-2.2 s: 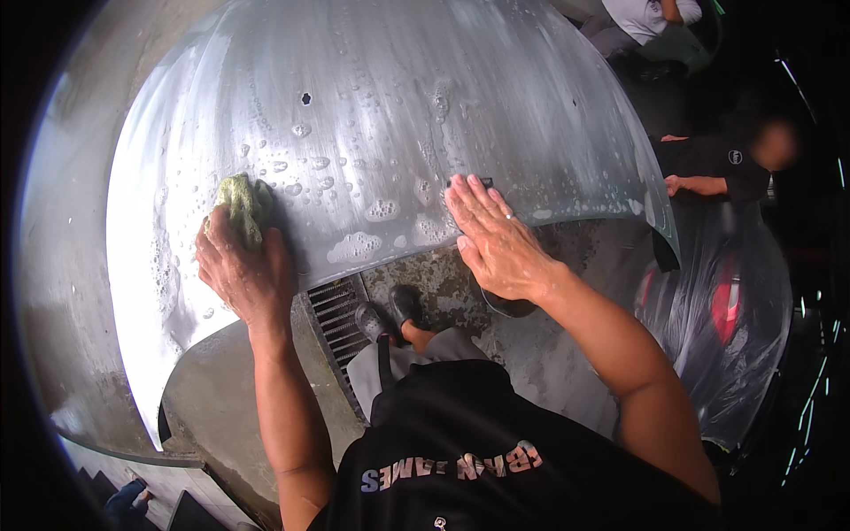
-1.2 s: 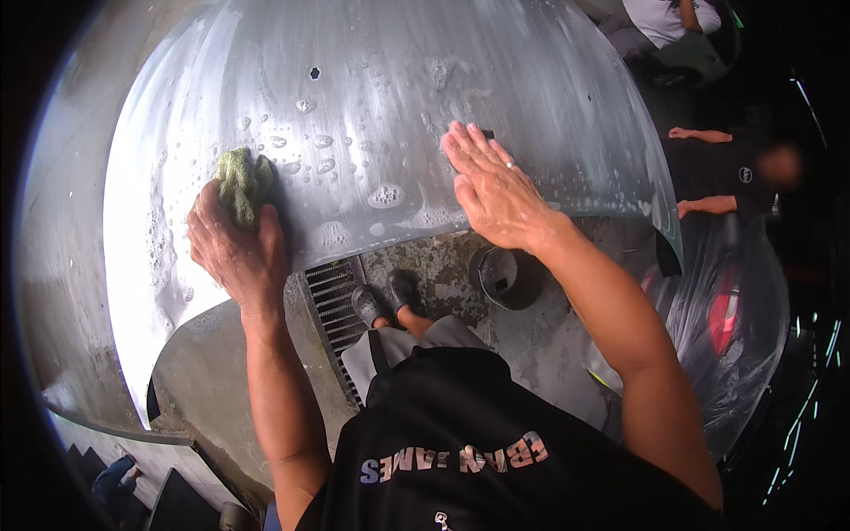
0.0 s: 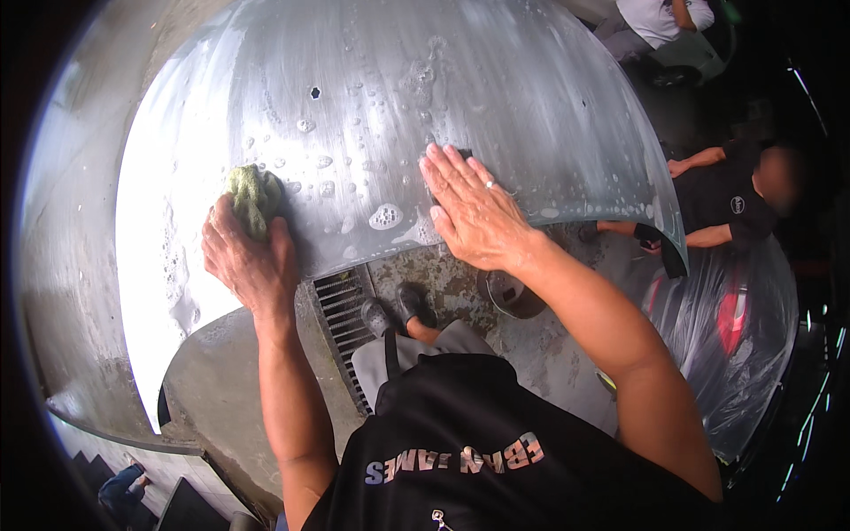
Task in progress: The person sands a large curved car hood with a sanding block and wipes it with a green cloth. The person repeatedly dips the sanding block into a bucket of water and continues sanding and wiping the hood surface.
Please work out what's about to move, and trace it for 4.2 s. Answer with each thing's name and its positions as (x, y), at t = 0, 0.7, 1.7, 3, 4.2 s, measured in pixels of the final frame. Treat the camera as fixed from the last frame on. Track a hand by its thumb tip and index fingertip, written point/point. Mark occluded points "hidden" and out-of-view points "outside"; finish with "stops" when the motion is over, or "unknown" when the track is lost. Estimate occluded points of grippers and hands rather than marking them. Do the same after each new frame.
black sandpaper piece: (456, 166) (396, 147) (456, 171) (493, 184) (441, 136)
right hand: (438, 209)/(431, 158) (369, 183)/(368, 131) (430, 203)/(434, 152) (477, 211)/(466, 169) (426, 185)/(419, 139)

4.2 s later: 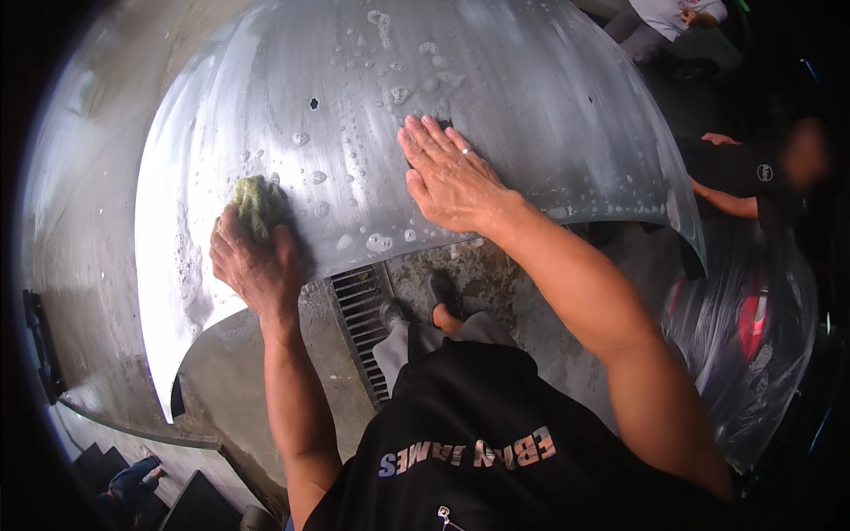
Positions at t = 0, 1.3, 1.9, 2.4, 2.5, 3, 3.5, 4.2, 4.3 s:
black sandpaper piece: (436, 138) (474, 201) (412, 114) (519, 186) (552, 188) (428, 256) (535, 238) (546, 217) (547, 216)
green cloth: (259, 210) (255, 215) (259, 207) (253, 210) (258, 230) stops
left hand: (273, 232)/(234, 204) (271, 238)/(229, 211) (266, 228)/(229, 203) (270, 225)/(230, 193) (279, 220)/(232, 186) (408, 251)/(402, 274) (438, 233)/(421, 224) (374, 178)/(312, 162) (373, 178)/(309, 162)
right hand: (422, 188)/(415, 142) (455, 239)/(441, 188) (388, 157)/(387, 114) (516, 175)/(488, 144) (564, 176)/(531, 146) (456, 279)/(476, 226) (531, 265)/(534, 212) (554, 235)/(523, 195) (558, 248)/(527, 210)

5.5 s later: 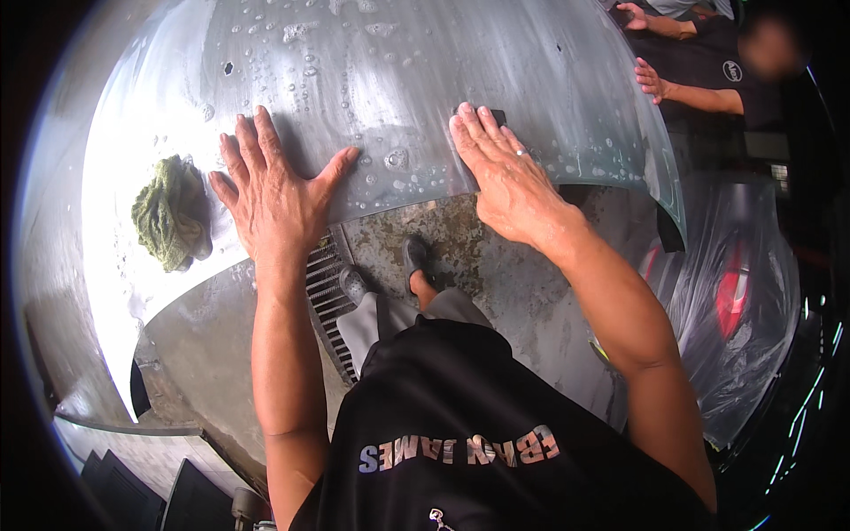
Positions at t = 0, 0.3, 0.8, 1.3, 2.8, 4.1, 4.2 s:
black sandpaper piece: (482, 131) (479, 135) (469, 183) (469, 158) (536, 147) (476, 161) (457, 154)
right hand: (495, 182)/(460, 127) (492, 182)/(456, 125) (473, 227)/(444, 163) (446, 202)/(450, 141) (520, 200)/(513, 144) (500, 219)/(463, 180) (466, 212)/(426, 169)

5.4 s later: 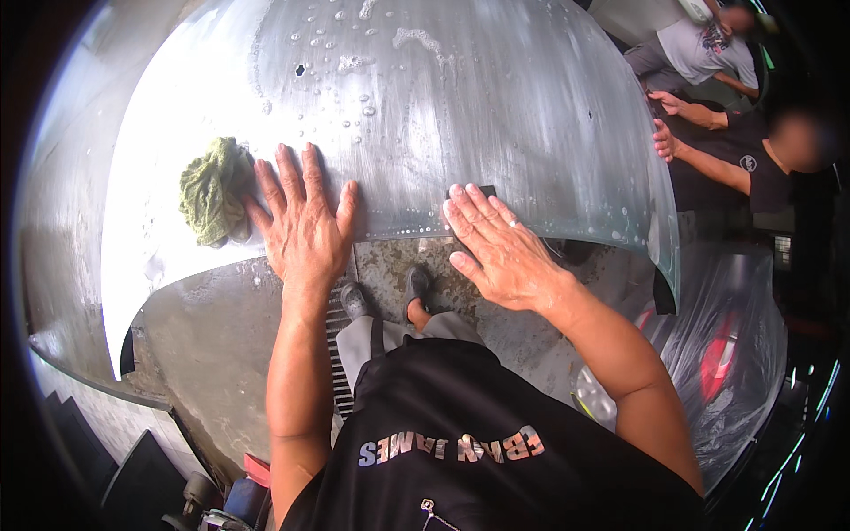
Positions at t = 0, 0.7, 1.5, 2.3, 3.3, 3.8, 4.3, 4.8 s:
black sandpaper piece: (474, 210) (468, 164) (486, 163) (527, 203) (538, 186) (534, 183) (536, 204) (537, 190)
right hand: (453, 255)/(450, 200) (442, 201)/(450, 146) (453, 210)/(465, 148) (517, 239)/(510, 194) (515, 218)/(521, 172) (527, 214)/(518, 172) (526, 227)/(517, 191) (525, 220)/(519, 180)

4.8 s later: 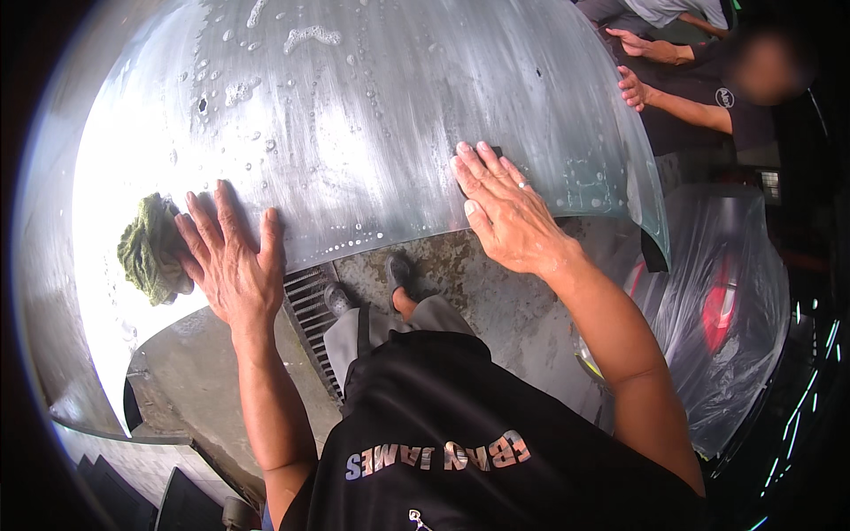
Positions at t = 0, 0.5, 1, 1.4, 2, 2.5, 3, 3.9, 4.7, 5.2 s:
black sandpaper piece: (481, 170) (471, 147) (460, 212) (451, 212) (404, 135) (438, 169) (511, 177) (495, 144) (575, 159) (618, 171)
right hand: (472, 207)/(459, 163) (459, 180)/(450, 137) (445, 259)/(434, 207) (442, 247)/(432, 201) (376, 177)/(379, 120) (412, 219)/(415, 158) (487, 221)/(489, 164) (469, 188)/(470, 133) unknown

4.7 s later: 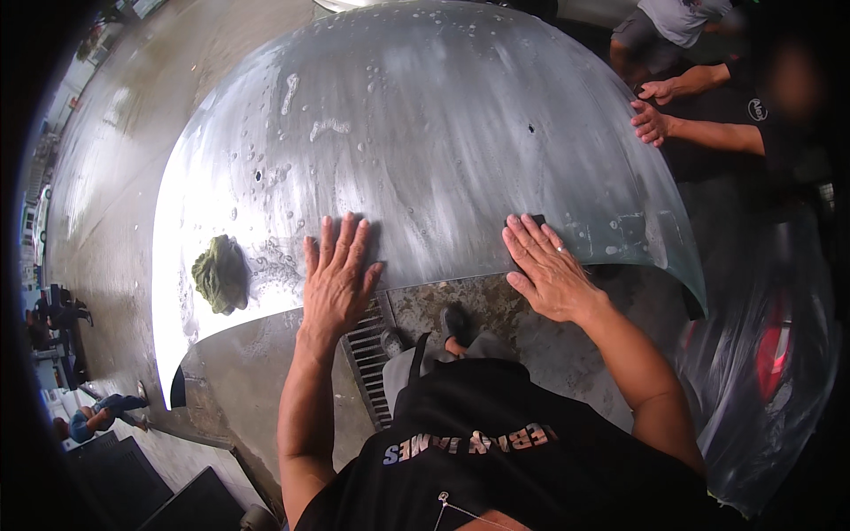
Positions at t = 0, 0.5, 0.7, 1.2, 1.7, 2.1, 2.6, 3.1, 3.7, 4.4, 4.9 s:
black sandpaper piece: (568, 210) (615, 216) (635, 229) (635, 235) (628, 220) (579, 244) (466, 233) (437, 237) (415, 250) (406, 259) (476, 235)
left hand: (379, 266)/(362, 222) (493, 183)/(471, 137) (584, 266)/(583, 215) (457, 192)/(426, 155) (493, 291)/(483, 244) (341, 291)/(307, 260) (326, 282)/(290, 266) (303, 288)/(268, 303) (310, 292)/(274, 304) (309, 298)/(276, 301) (298, 326)/(274, 306)

